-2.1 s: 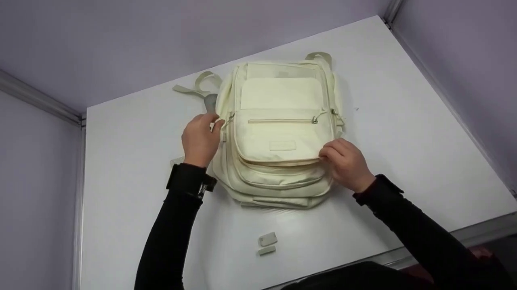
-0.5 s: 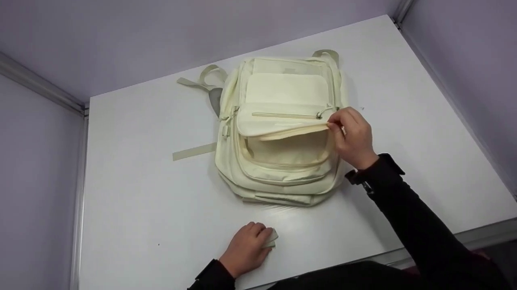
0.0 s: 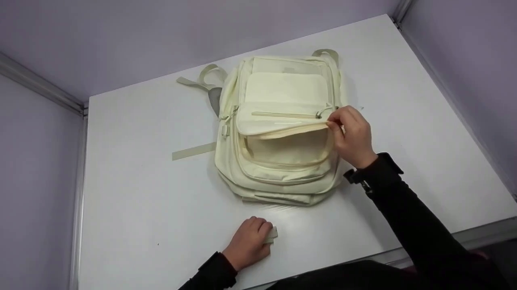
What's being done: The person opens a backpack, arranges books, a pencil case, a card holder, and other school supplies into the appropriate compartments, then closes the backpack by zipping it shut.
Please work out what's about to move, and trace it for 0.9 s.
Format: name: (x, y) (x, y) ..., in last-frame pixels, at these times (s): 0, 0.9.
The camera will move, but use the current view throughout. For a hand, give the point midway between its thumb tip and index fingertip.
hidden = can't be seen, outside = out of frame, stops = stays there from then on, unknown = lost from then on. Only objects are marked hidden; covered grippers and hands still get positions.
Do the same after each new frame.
small pale eraser and correction tape: (270, 234) (269, 153)
left hand: (269, 231) (270, 156)

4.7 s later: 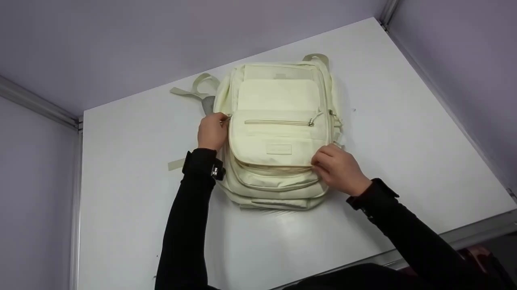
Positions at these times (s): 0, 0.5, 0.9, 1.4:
left hand: (230, 119) (226, 126) (225, 135) (225, 148)

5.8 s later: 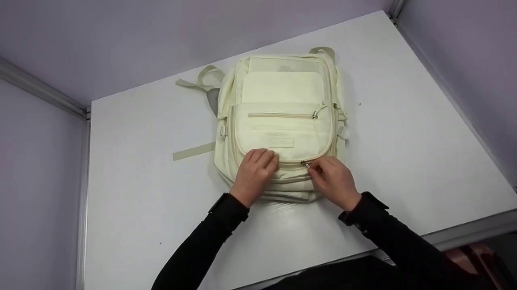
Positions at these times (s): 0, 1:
right hand: (310, 168) (333, 158)

